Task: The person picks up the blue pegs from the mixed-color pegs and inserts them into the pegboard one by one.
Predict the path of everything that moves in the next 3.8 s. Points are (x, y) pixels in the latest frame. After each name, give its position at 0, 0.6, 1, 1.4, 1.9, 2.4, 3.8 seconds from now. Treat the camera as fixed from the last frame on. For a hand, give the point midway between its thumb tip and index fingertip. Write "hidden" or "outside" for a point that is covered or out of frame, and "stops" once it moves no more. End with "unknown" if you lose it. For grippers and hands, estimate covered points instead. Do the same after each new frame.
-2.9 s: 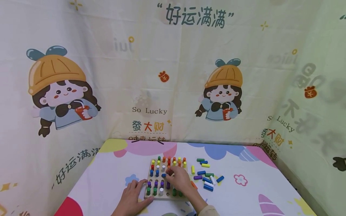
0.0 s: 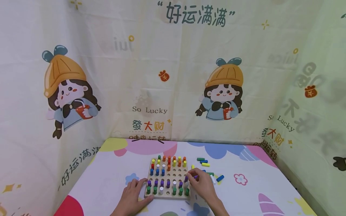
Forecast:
right hand: (187, 177) (198, 178) (206, 179) (212, 180) (212, 182) (210, 182) (209, 183)

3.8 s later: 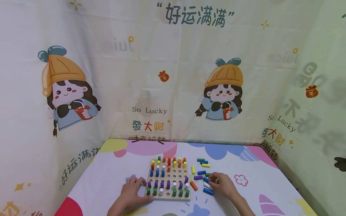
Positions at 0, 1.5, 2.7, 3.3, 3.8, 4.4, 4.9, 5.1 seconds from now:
blue peg: (207, 180) (201, 179) (188, 174) (180, 173) (176, 173) (173, 173) (171, 174) (170, 175)
right hand: (209, 184) (203, 183) (190, 178) (182, 177) (178, 176) (174, 176) stops

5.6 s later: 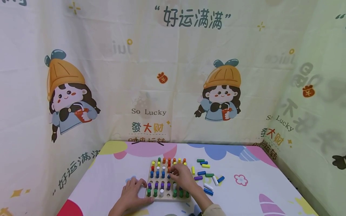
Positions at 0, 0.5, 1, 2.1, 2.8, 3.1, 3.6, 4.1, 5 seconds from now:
right hand: (168, 175) (168, 177) (171, 180) (184, 186) (193, 191) (198, 192) (206, 192) (210, 195) (209, 196)

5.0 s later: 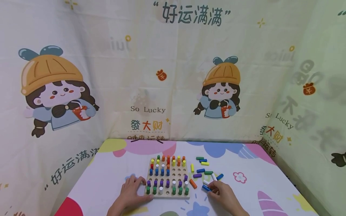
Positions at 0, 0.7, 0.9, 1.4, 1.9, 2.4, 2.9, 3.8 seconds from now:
blue peg: (207, 188) (202, 182) (199, 180) (195, 177) (189, 174) (185, 173) (181, 173) (176, 174)
right hand: (208, 193) (204, 186) (202, 184) (197, 180) (192, 178) (188, 176) (183, 175) (177, 175)

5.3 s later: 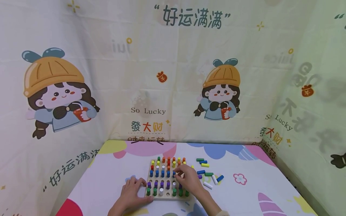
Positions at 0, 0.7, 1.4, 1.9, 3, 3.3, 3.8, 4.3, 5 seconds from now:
right hand: (174, 176) (185, 180) (195, 179) (201, 177) (203, 175) (202, 175) (202, 175) (202, 176) (199, 177)

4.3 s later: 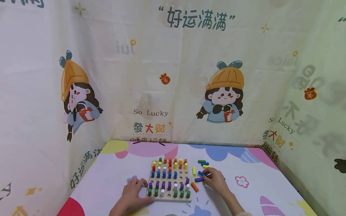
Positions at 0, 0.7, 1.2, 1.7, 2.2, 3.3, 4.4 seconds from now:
blue peg: (202, 174) (199, 175) (195, 175) (191, 175) (187, 175) (181, 174) (181, 175)
right hand: (204, 178) (200, 179) (196, 179) (192, 179) (188, 178) (182, 175) (180, 174)

